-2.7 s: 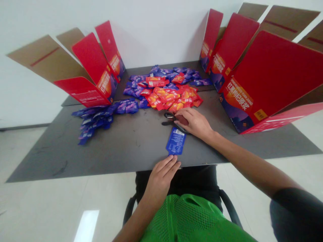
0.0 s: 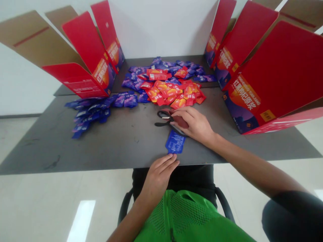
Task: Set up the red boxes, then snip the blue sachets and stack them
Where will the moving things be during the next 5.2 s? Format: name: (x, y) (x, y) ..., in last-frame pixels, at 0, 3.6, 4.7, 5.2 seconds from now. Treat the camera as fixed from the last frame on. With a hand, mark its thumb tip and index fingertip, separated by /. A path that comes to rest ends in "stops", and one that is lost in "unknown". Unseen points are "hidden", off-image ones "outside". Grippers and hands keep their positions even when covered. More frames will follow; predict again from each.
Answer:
black and dark red handheld tool: (172, 120) (207, 131) (208, 132) (210, 131)
left hand: (172, 168)/(180, 162) (97, 90)/(99, 91) (137, 104)/(134, 101) (132, 115)/(134, 112)
right hand: (174, 124)/(172, 116) (207, 131)/(207, 124) stops

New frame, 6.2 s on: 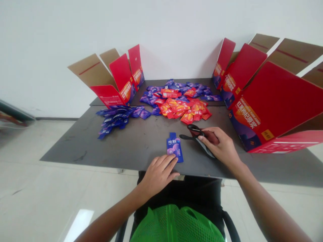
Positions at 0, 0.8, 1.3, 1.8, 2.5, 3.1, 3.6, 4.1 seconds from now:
black and dark red handheld tool: (201, 138) (165, 157) (167, 146) (166, 144) (166, 152) (167, 141) (166, 152) (162, 161)
blue sachet: (174, 148) (174, 147) (174, 159) (173, 159) (174, 162) (174, 157) (175, 162) (174, 145)
left hand: (178, 174)/(177, 159) (170, 175)/(175, 169) (171, 176)/(174, 168) (169, 174)/(174, 168) (169, 174)/(174, 168) (169, 174)/(174, 168) (169, 174)/(174, 169) (169, 174)/(174, 170)
right hand: (201, 137)/(203, 131) (169, 156)/(165, 149) (169, 149)/(167, 142) (168, 148)/(167, 140) (166, 152)/(165, 145) (167, 143)/(167, 137) (165, 154)/(164, 147) (164, 160)/(162, 154)

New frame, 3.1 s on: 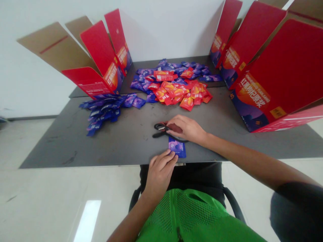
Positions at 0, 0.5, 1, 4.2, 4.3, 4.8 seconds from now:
black and dark red handheld tool: (169, 130) (168, 142) (166, 152) (208, 134) (209, 134) (212, 134)
blue sachet: (177, 146) (179, 151) (176, 133) hidden hidden hidden
left hand: (173, 164)/(178, 157) (174, 164)/(179, 158) (174, 164)/(178, 160) (112, 94)/(111, 92) (110, 94)/(110, 92) (131, 97)/(130, 98)
right hand: (169, 132)/(168, 126) (168, 144)/(166, 137) (168, 152)/(165, 145) (209, 135)/(209, 127) (210, 134)/(209, 127) (210, 131)/(210, 126)

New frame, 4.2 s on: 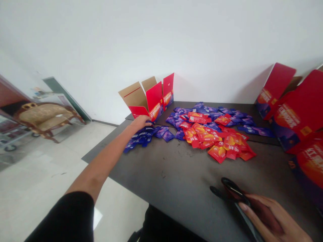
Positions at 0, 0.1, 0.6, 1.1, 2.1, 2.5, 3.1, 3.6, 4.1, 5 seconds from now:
black and dark red handheld tool: (242, 208) (243, 208) (246, 213) (247, 212) (207, 207) (195, 178) (198, 179) (194, 178) (188, 180) (188, 177)
blue sachet: (168, 136) (168, 136) (168, 136) (170, 141) (194, 215) (195, 209) (194, 202) (193, 201) (193, 204) (192, 206)
left hand: (151, 124)/(151, 122) (149, 124)/(150, 122) (163, 131)/(162, 130) (172, 148)/(171, 141) outside/(193, 236) outside/(196, 240) (186, 234)/(195, 226) (186, 233)/(194, 224) (186, 232)/(193, 224) (185, 230)/(193, 223)
right hand: (243, 210)/(245, 197) (244, 209)/(245, 197) (244, 208)/(244, 198) (243, 207)/(244, 197) (206, 211)/(208, 197) (195, 181)/(196, 173) (197, 183)/(199, 174) (194, 183)/(195, 173) (189, 185)/(189, 175) (188, 183)/(189, 173)

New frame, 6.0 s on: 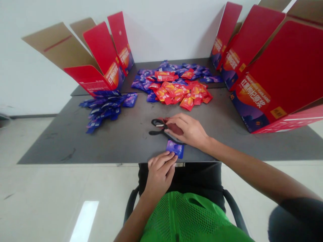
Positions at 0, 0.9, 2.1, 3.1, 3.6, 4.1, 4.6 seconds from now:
black and dark red handheld tool: (167, 129) (169, 134) (221, 129) (178, 131) (171, 134) stops
blue sachet: (175, 148) (175, 148) (175, 140) (176, 145) (174, 147) stops
left hand: (173, 164)/(178, 158) (173, 164)/(178, 157) (168, 144)/(163, 142) (175, 165)/(178, 157) (173, 164)/(178, 157) stops
right hand: (168, 132)/(167, 125) (169, 136)/(167, 131) (221, 127)/(225, 123) (179, 131)/(179, 126) (173, 135)/(172, 130) stops

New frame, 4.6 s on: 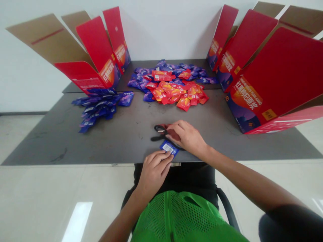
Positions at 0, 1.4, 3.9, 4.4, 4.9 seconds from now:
black and dark red handheld tool: (167, 134) (178, 119) (205, 127) stops
blue sachet: (170, 148) (174, 142) hidden hidden hidden
left hand: (169, 163)/(174, 157) (170, 163)/(174, 156) (105, 79)/(107, 83) (108, 89)/(107, 86) (111, 95)/(105, 90)
right hand: (170, 135)/(169, 130) (179, 121)/(180, 115) (205, 126)/(207, 122) unknown

